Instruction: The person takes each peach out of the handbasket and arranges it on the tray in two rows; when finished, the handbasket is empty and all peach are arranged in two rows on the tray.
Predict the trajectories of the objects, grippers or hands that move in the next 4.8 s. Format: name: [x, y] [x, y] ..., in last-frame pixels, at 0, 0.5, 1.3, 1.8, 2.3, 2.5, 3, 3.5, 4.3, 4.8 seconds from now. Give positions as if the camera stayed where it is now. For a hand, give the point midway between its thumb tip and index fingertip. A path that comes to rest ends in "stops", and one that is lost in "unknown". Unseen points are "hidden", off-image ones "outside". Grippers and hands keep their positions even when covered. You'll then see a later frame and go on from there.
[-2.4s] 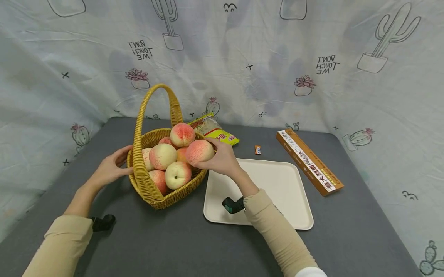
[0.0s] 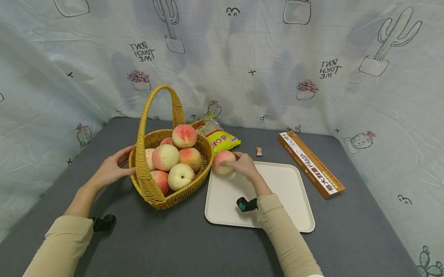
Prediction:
red-pink peach: [185, 136] [185, 136] [185, 136] [185, 136] [184, 137] [183, 137] [183, 138] [188, 137] [225, 135] [239, 146]
right hand: [222, 158] [222, 159] [223, 157] [209, 147] [186, 134] [181, 137] [179, 135] [183, 134] [222, 133] [238, 145]

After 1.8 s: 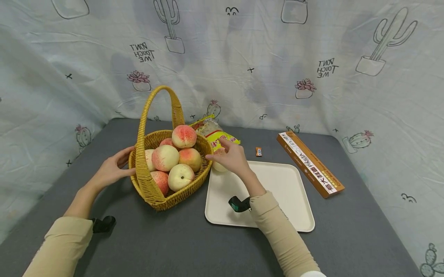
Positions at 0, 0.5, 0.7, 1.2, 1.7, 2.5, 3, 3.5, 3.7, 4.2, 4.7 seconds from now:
red-pink peach: [184, 137] [184, 137] [183, 137] [183, 138] [188, 137] [225, 135] [239, 146] [248, 152] [249, 155] [248, 164] [247, 166]
right hand: [209, 147] [186, 134] [181, 137] [179, 135] [183, 134] [222, 133] [237, 145] [247, 151] [247, 153] [247, 161] [250, 164]

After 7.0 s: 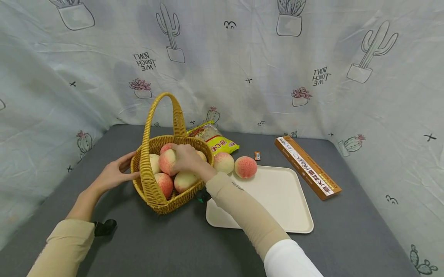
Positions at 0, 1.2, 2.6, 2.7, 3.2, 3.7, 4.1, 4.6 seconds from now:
red and cream peach: [171, 162] [201, 155] [241, 159] [244, 159] [258, 160] [270, 160] [271, 165] [268, 168]
right hand: [163, 160] [197, 153] [239, 159] [243, 159] [258, 160] [271, 159] [271, 165] [269, 169]

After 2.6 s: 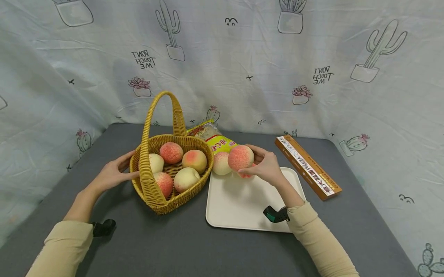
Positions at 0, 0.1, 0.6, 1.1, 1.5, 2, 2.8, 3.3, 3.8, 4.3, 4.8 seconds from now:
red and cream peach: [241, 158] [244, 159] [258, 160] [270, 159] [271, 165] [268, 168] [274, 173] [268, 169] stops
right hand: [239, 158] [243, 159] [258, 160] [272, 159] [271, 164] [269, 168] [274, 176] [267, 172] [269, 168] [258, 152] [213, 150]

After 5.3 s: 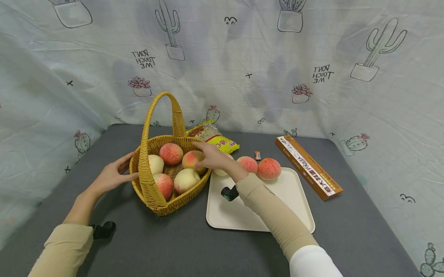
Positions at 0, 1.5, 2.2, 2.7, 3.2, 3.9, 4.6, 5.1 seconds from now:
yellow peach with red blush: [194, 162] [198, 152] [219, 152] [241, 154] [262, 154] [280, 154] [296, 161] [296, 168]
right hand: [190, 155] [196, 149] [220, 151] [243, 153] [266, 153] [284, 153] [301, 160] [300, 166]

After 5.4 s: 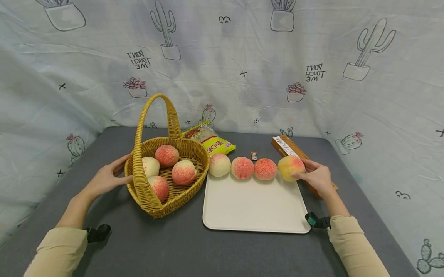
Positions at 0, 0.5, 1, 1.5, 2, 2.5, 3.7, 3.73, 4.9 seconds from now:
right hand: [296, 167] [292, 168] [289, 167] [291, 166] [293, 164] [276, 149] [186, 159] [185, 159] [184, 168]

